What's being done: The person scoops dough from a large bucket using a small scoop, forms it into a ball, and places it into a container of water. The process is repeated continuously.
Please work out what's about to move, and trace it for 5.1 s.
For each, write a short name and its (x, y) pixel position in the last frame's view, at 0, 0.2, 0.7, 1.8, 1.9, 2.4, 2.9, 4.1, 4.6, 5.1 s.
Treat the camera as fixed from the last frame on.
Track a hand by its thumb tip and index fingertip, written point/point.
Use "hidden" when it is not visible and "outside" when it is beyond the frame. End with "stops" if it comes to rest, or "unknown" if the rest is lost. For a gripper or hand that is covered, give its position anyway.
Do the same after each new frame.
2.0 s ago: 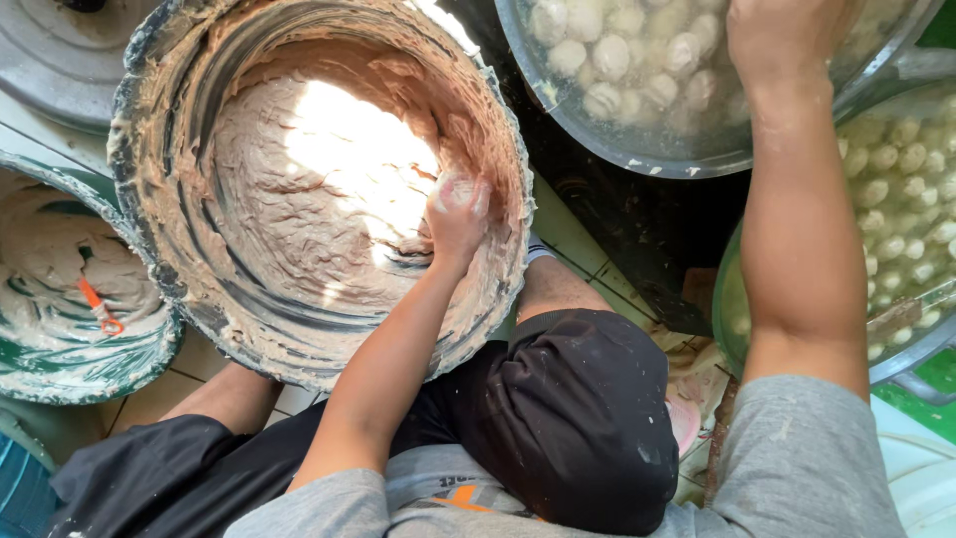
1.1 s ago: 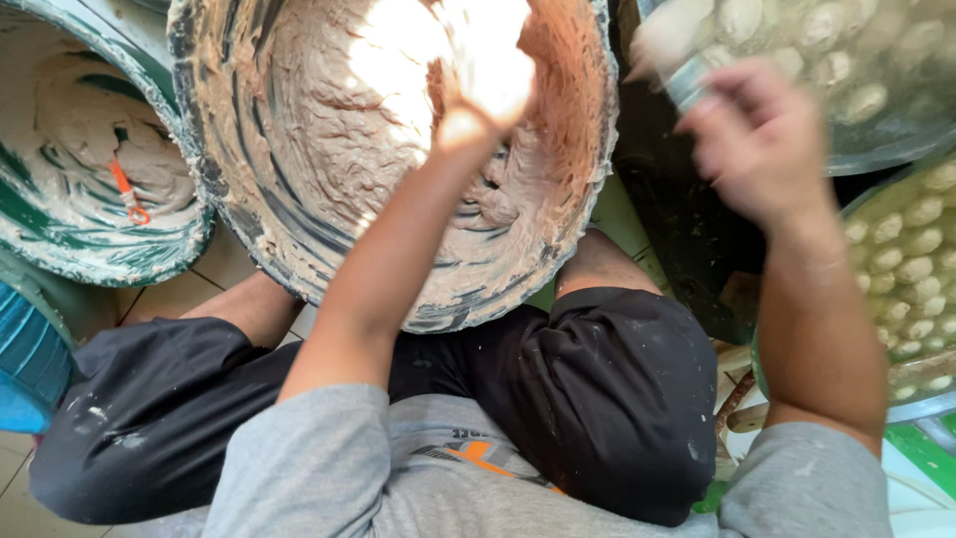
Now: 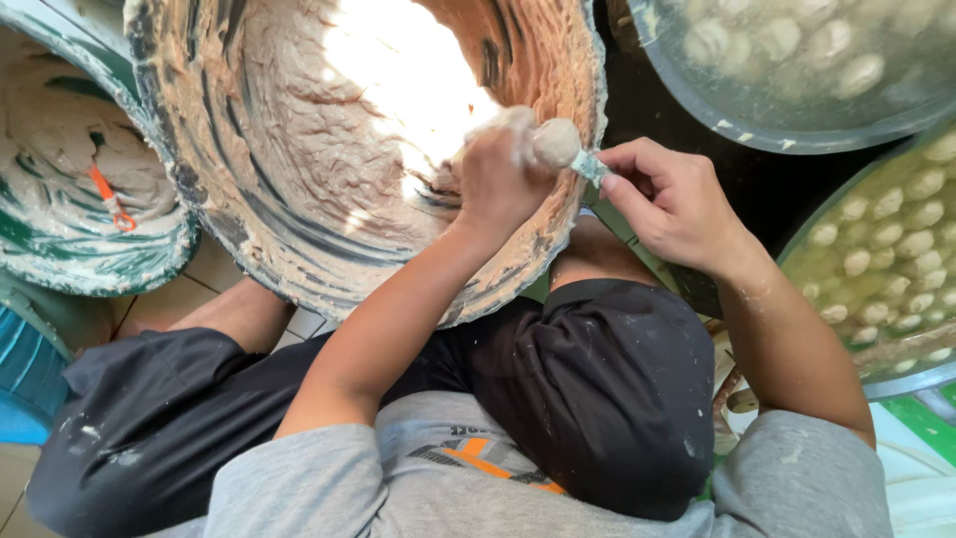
small metal scoop: (586, 164) (676, 62) hidden hidden (688, 47) (678, 52) hidden (774, 5) (613, 119) (667, 60)
left hand: (553, 163)/(530, 145) (515, 179)/(474, 180) (552, 126)/(541, 147) (550, 110)/(539, 122) (561, 111)/(547, 122) (551, 125)/(534, 115) (565, 119)/(551, 138) (568, 116)/(550, 123) (562, 127)/(544, 112) (555, 130)/(544, 137)
right hand: (612, 177)/(603, 156) (700, 76)/(697, 62) outside outside (726, 94)/(734, 78) (697, 77)/(706, 64) (816, 8)/outside (775, 29)/(785, 11) (630, 139)/(626, 126) (830, 9)/outside

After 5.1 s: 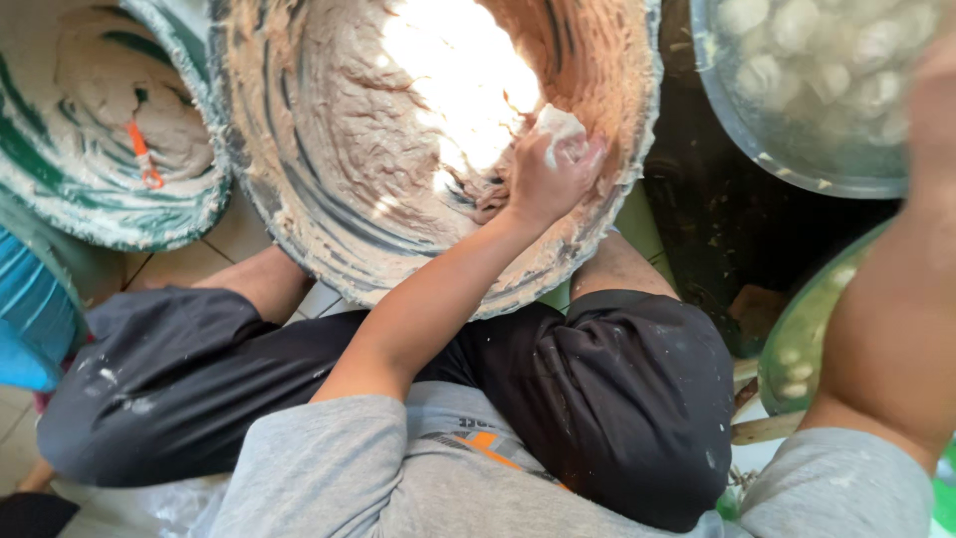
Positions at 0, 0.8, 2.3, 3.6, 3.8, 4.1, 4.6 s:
small metal scoop: (723, 84) outside hidden hidden (662, 120) (636, 147) outside
left hand: (598, 139)/(585, 145) (571, 125)/(557, 117) (604, 133)/(592, 149) (606, 137)/(589, 154) (624, 126)/(605, 118) (593, 139)/(595, 116) (578, 162)/(564, 175)
right hand: (893, 55)/(911, 38) (835, 27)/(837, 16) outside outside (693, 146)/(701, 124) (658, 165)/(658, 148) outside

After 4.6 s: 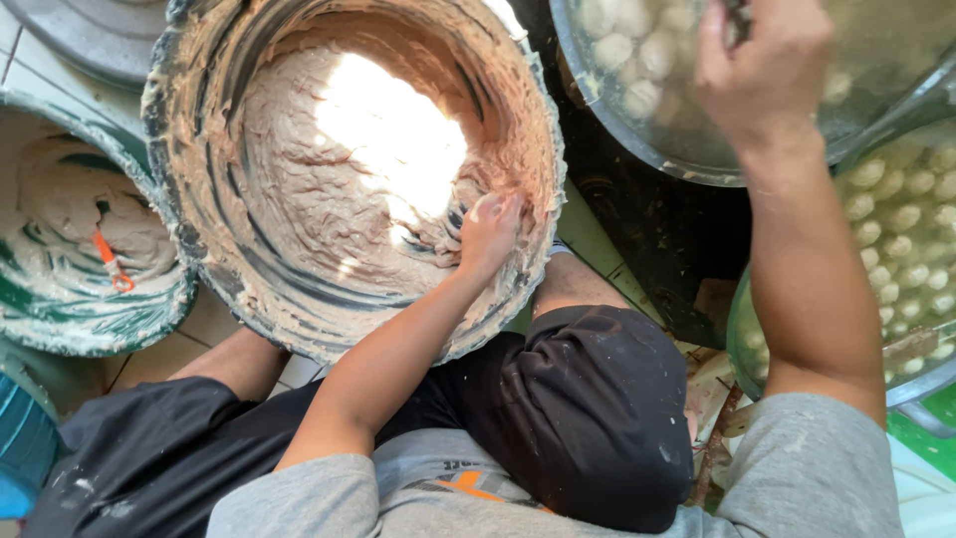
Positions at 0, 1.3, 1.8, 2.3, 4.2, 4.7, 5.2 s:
small metal scoop: (735, 18) hidden (563, 154) (656, 6) (626, 156) (554, 197) (501, 200)
left hand: (517, 197)/(509, 210) (532, 178)/(534, 172) (544, 155)/(523, 155) (512, 169)/(501, 166) (386, 213)/(365, 178) (335, 311)/(288, 256) (317, 305)/(279, 247)
right hand: (725, 16)/(724, 12) outside/(769, 4) (588, 173)/(586, 150) (684, 36)/(669, 30) (640, 240)/(645, 211) (577, 223)/(587, 195) (532, 236)/(531, 208)

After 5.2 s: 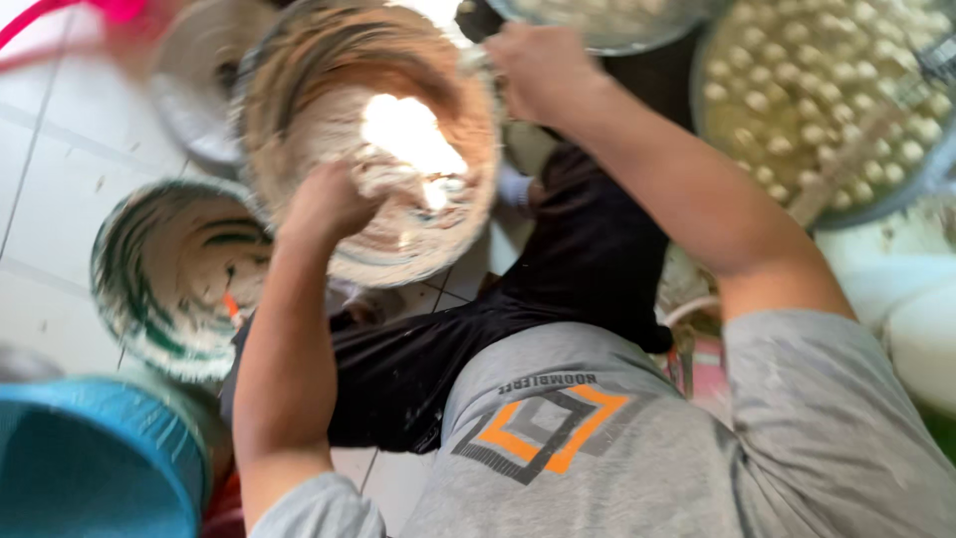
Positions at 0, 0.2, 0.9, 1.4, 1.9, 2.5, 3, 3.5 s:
small metal scoop: (478, 58) (429, 52) (637, 81) hidden hidden hidden hidden hidden
long wooden-handled skimmer: (851, 157) (851, 157) (851, 157) (851, 157) hidden hidden outside outside
left hand: (386, 191)/(356, 168) (369, 191)/(339, 181) (355, 181)/(329, 171) (378, 171)/(349, 163) (357, 174)/(349, 167) (360, 135)/(361, 131) (340, 151)/(325, 164) (344, 136)/(329, 146)
right hand: (506, 78)/(498, 57) (479, 68)/(458, 50) (624, 111)/(639, 77) (679, 177)/(689, 154) (743, 180)/(781, 145) (466, 9)/outside outside outside

